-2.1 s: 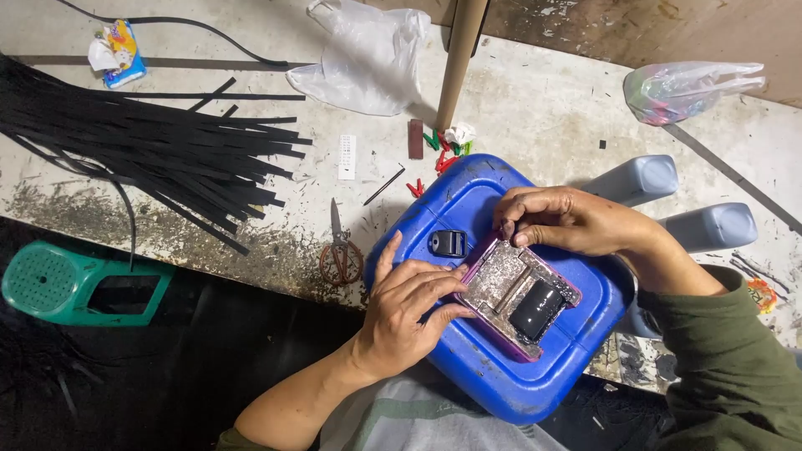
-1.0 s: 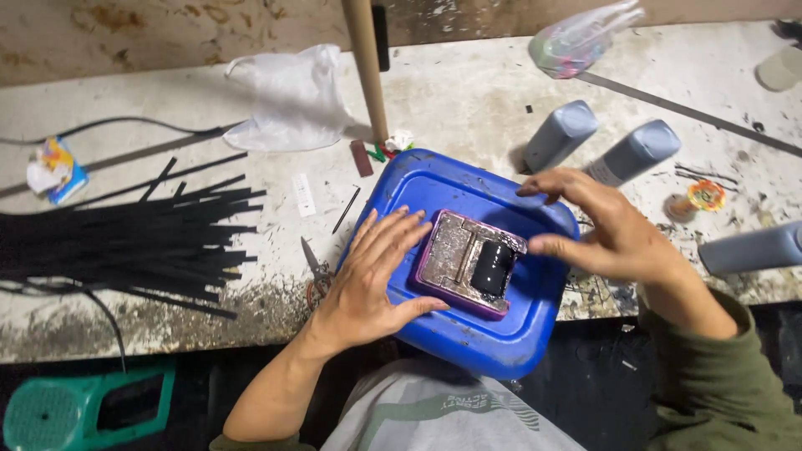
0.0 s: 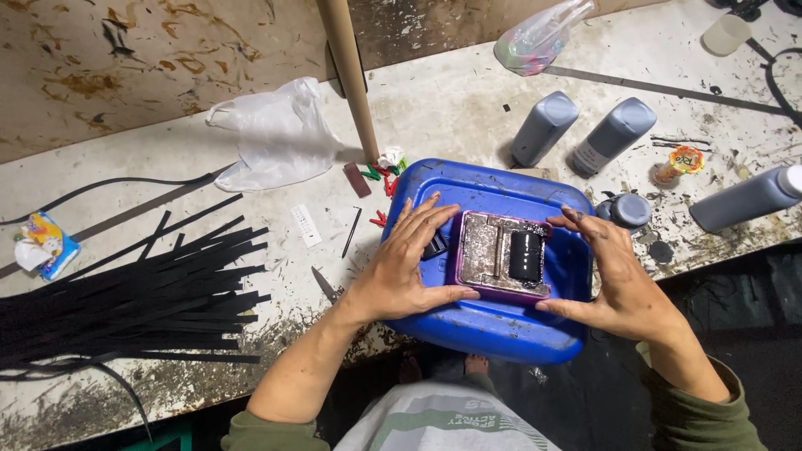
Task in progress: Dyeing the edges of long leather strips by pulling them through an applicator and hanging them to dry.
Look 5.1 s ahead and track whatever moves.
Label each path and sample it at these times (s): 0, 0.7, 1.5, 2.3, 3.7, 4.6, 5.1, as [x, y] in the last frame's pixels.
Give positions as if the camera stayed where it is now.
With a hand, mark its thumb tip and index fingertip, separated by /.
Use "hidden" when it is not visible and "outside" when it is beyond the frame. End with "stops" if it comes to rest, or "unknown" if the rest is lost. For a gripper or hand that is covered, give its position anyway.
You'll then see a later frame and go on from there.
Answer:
long black leather strip: hidden hidden hidden hidden [199, 296] [442, 274] [520, 239]
left hand: [473, 298]/[456, 209] [470, 286]/[462, 223] [373, 259]/[376, 256] [172, 317]/[169, 309] [182, 295]/[193, 317] [399, 263]/[395, 276] [504, 214]/[506, 222]
right hand: [543, 310]/[565, 208] [539, 311]/[564, 213] [569, 309]/[600, 253] [234, 340]/[249, 341] [239, 322]/[243, 314] [462, 287]/[458, 275] [518, 248]/[522, 238]

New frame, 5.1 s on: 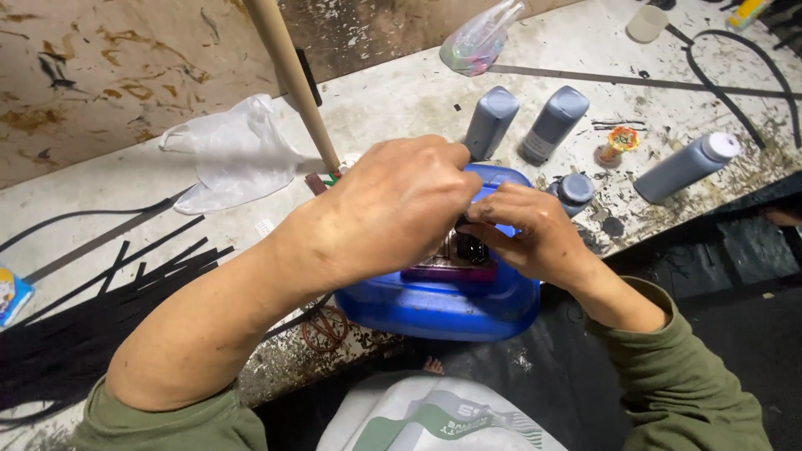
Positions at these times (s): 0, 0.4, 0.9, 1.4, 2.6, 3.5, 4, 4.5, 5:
long black leather strip: [465, 220] [463, 220] [460, 220] [458, 219] [446, 229] [461, 232] [474, 234] stops
left hand: [445, 198]/[448, 205] [464, 197]/[462, 207] [468, 201]/[461, 208] [432, 201]/[428, 213] [422, 229]/[425, 225] [451, 234]/[455, 232] [446, 239]/[460, 233] [446, 242]/[460, 235] [446, 238]/[464, 225]
right hand: [466, 230]/[468, 220] [472, 226]/[467, 220] [476, 227]/[471, 221] [472, 229]/[473, 222] [482, 232]/[486, 233] [478, 230]/[480, 231] [500, 230]/[503, 230] [533, 232]/[532, 231] [529, 233]/[535, 222]

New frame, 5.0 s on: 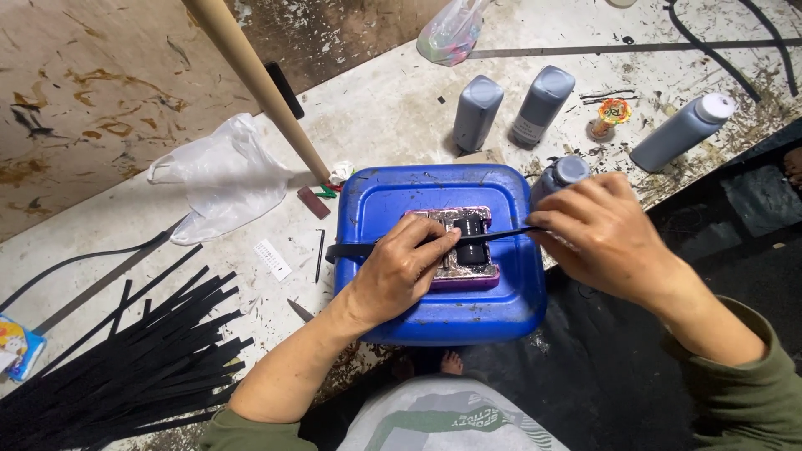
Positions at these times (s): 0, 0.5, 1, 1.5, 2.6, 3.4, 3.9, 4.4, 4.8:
right hand: [527, 232]/[532, 220] [490, 232]/[496, 235] [547, 228]/[553, 228] [567, 234]/[579, 220] [535, 235]/[540, 232] [622, 233]/[635, 238] [604, 251]/[614, 226] [482, 235]/[487, 233] [503, 230]/[510, 229]

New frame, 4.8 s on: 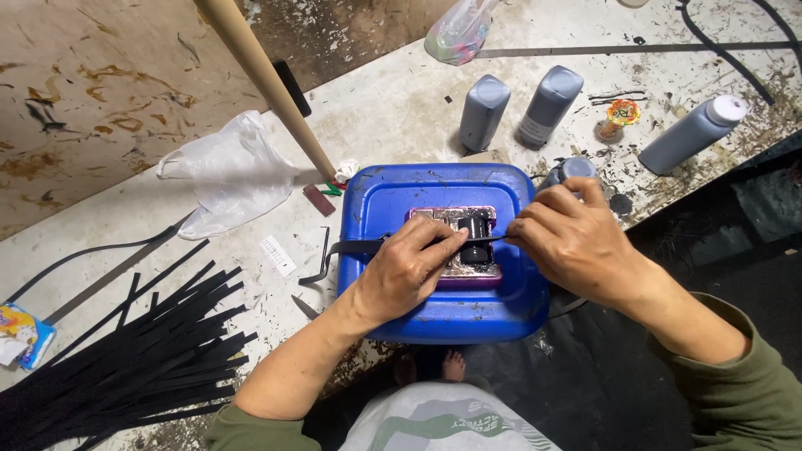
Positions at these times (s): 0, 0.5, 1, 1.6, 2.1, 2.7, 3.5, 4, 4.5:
long black leather strip: [482, 241] [494, 241] [510, 244] [514, 241] [516, 244] [484, 246] [522, 243] [535, 248] [543, 249]
right hand: [508, 228]/[515, 228] [579, 233]/[593, 233] [629, 246]/[644, 246] [651, 264]/[662, 260] [557, 252]/[569, 235] [491, 237]/[502, 241] [591, 246]/[602, 247] [630, 255]/[641, 257] [660, 263]/[669, 262]

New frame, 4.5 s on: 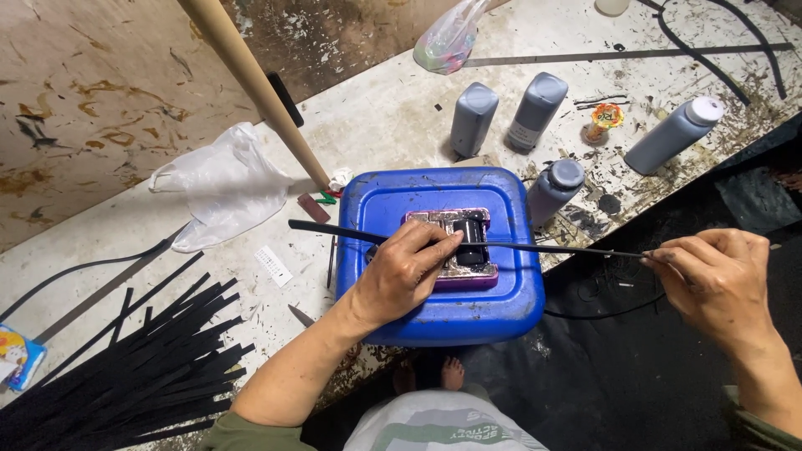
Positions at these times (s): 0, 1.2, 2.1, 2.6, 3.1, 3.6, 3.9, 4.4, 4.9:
long black leather strip: [533, 248] [474, 246] [528, 243] [520, 241] [472, 249] [485, 243] [496, 243] [509, 244] [525, 243]
left hand: [441, 249]/[462, 232] [451, 250]/[468, 239] [442, 250]/[464, 231] [445, 252]/[470, 235] [450, 252]/[468, 239] [447, 252]/[467, 237] [449, 254]/[467, 240] [461, 248]/[470, 245] [491, 276]/[465, 253]
right hand: [645, 258]/[654, 256] [482, 238]/[493, 245] [586, 246]/[593, 251] [561, 255]/[571, 240] [481, 243]/[482, 242] [509, 241]/[505, 240] [532, 239]/[525, 239] [554, 233]/[537, 238] [574, 228]/[560, 236]

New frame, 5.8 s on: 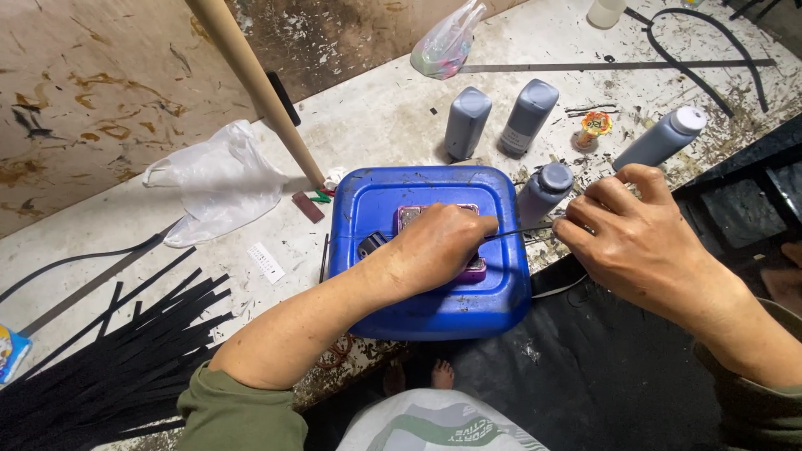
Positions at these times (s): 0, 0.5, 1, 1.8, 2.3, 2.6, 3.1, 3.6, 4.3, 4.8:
long black leather strip: [524, 231] [514, 226] [508, 226] [559, 232] [569, 289] [545, 333] [432, 426] outside outside outside
left hand: [471, 246]/[472, 241] [470, 239]/[471, 238] [476, 241]/[476, 227] [492, 251]/[506, 205] [402, 311]/[380, 271] [430, 357]/[412, 329] [394, 436]/outside outside outside outside
right hand: [574, 213]/[575, 232] [564, 204]/[568, 231] [557, 205]/[559, 232] [598, 233]/[610, 255] [606, 308]/[631, 336] [581, 351]/[595, 373] [462, 422]/[463, 434] outside outside outside

